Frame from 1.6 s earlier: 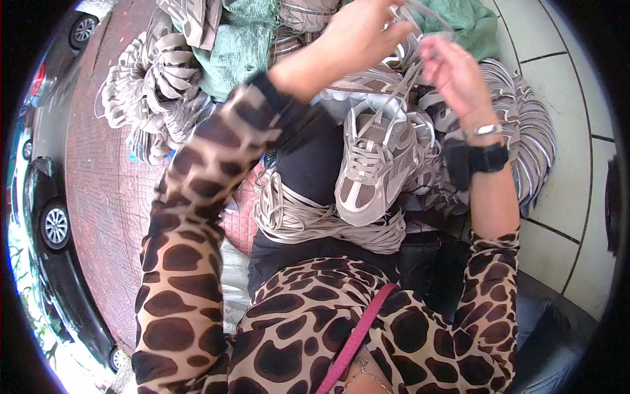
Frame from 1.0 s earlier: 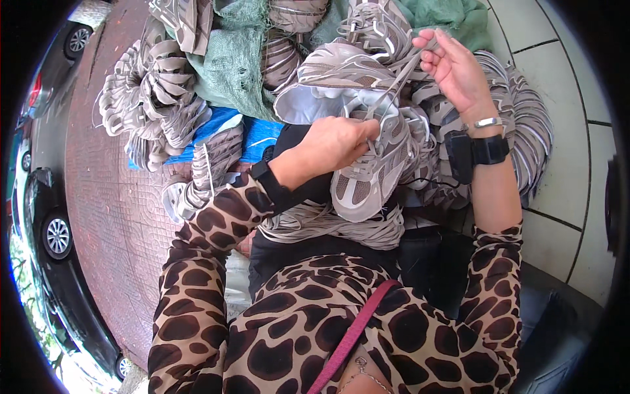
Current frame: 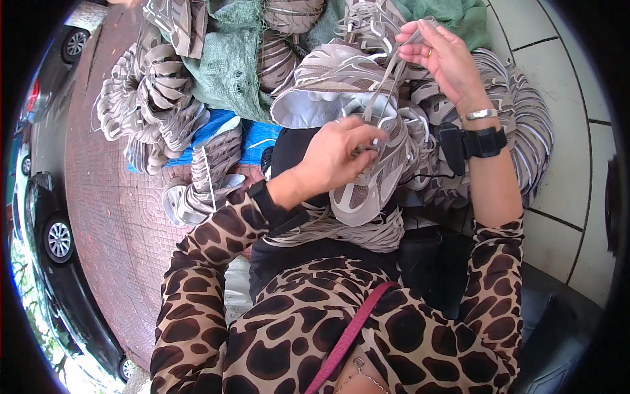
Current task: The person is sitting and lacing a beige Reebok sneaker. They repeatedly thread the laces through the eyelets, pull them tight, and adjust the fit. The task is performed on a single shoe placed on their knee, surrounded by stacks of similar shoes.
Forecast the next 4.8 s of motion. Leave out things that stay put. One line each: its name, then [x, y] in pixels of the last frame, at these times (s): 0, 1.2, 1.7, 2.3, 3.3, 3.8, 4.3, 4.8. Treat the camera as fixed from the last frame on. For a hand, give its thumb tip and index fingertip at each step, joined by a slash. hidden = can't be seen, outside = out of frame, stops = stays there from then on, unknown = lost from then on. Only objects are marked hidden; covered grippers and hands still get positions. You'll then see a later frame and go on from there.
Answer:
beige flat shoelace: [378, 110] [369, 113] [379, 117] [396, 86] [352, 137] [348, 155] [352, 150] [357, 145]
left hand: [371, 163]/[379, 149] [365, 164]/[355, 148] [374, 161]/[360, 153] [368, 172]/[370, 157] [365, 102]/[370, 109] [337, 8]/[346, 37] [139, 143]/[148, 135] [313, 131]/[316, 126]
right hand: [425, 24]/[405, 29] [397, 73]/[384, 81] [395, 106]/[390, 114] [429, 74]/[414, 81] outside [338, 96]/[336, 106] [577, 201]/[577, 200] [399, 157]/[386, 123]

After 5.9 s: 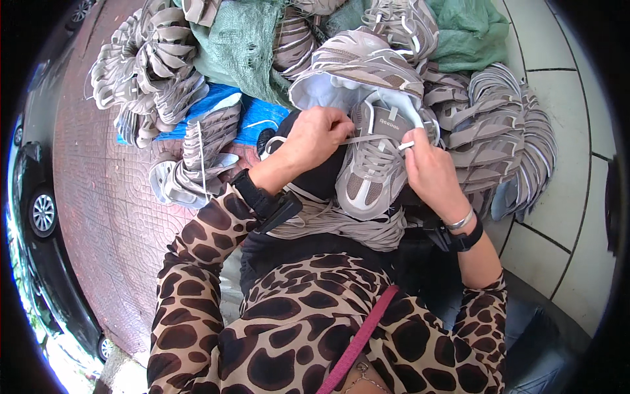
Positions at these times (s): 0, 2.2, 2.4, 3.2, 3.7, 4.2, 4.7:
left hand: [350, 127]/[345, 126] [439, 2]/[433, 10] outside/[457, 3] [383, 120]/[382, 117] [389, 134]/[397, 124] [392, 139]/[403, 128] [383, 132]/[388, 122]
right hand: [407, 150]/[410, 138] [448, 23]/[429, 19] unknown

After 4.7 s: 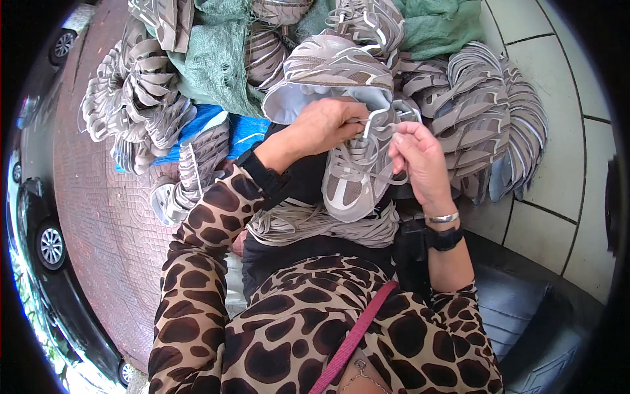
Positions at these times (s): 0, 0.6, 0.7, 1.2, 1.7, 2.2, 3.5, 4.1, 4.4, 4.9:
beige Reebok sneaker upper: [358, 163] [358, 159] [358, 159] [358, 159] [357, 157] [366, 153] [355, 154] [353, 156] [353, 152] [351, 151]
beige Reebok sneaker upper: [330, 73] [330, 73] [330, 73] [330, 73] [330, 73] [330, 73] [330, 73] [320, 65] [324, 61] [321, 70]
beige flat shoelace: [356, 151] [352, 143] [351, 141] [349, 141] [335, 141] [342, 139] [345, 153] [342, 148] stops
left hand: [359, 130]/[364, 119] [320, 109]/[321, 107] [285, 104]/[287, 101] [244, 137]/[239, 132] [187, 167]/[182, 163] [174, 139]/[183, 129] [335, 125]/[336, 121] [346, 92]/[344, 89] [340, 64]/[349, 51] [276, 73]/[281, 62]
right hand: [397, 134]/[395, 131] [400, 145]/[394, 137] [411, 156]/[400, 141] [396, 139]/[393, 130] [356, 118]/[356, 106] [466, 118]/[469, 111] [355, 150]/[353, 136] [351, 143]/[354, 137] [362, 172]/[364, 166] [363, 168]/[356, 152]

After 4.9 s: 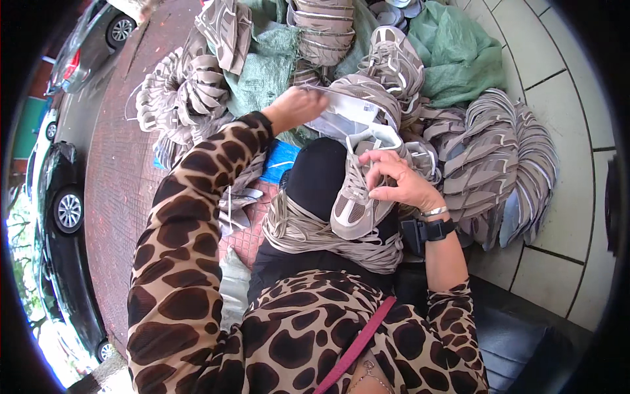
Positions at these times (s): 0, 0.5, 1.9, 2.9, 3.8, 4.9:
beige Reebok sneaker upper: [366, 182] [371, 183] hidden [416, 180] stops
beige Reebok sneaker upper: [349, 108] [352, 113] [410, 194] [378, 114] [382, 195] [363, 189]
left hand: [313, 107]/[318, 98] [341, 213]/[346, 195] [387, 250]/[390, 242] [349, 79]/[349, 81] [352, 242]/[375, 227] [338, 249]/[346, 237]
right hand: [373, 195]/[369, 182] [406, 191]/[401, 189] [449, 203]/[452, 204] [412, 202]/[427, 182] [401, 175]/[413, 154] [378, 266]/[381, 260]

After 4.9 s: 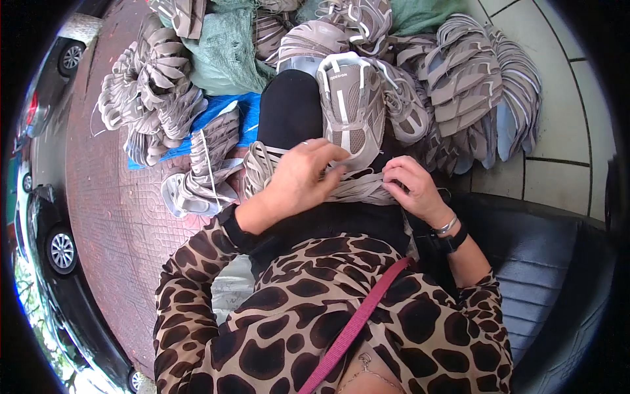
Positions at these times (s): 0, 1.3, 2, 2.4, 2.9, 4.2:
beige flat shoelace: [366, 179] [379, 140] [369, 127] [361, 121] [358, 124] [355, 121]
left hand: [340, 172]/[346, 156] [353, 170]/[342, 178] [352, 137]/[332, 109] [356, 131]/[342, 111] [351, 131]/[346, 115] [349, 131]/[343, 116]
right hand: [388, 188]/[390, 179] [425, 133]/[420, 119] [381, 126]/[384, 125] [373, 120]/[374, 118] [370, 120]/[372, 118] [364, 121]/[363, 116]

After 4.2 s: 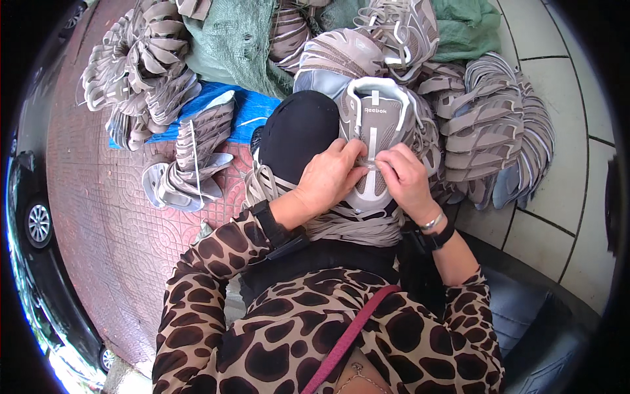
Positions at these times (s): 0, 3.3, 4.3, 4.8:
left hand: [362, 170]/[360, 153] [342, 160]/[336, 158] [352, 157]/[356, 148] [343, 159]/[341, 150]
right hand: [381, 165]/[382, 160] [389, 163]/[392, 168] [391, 166]/[395, 151] [386, 166]/[395, 161]

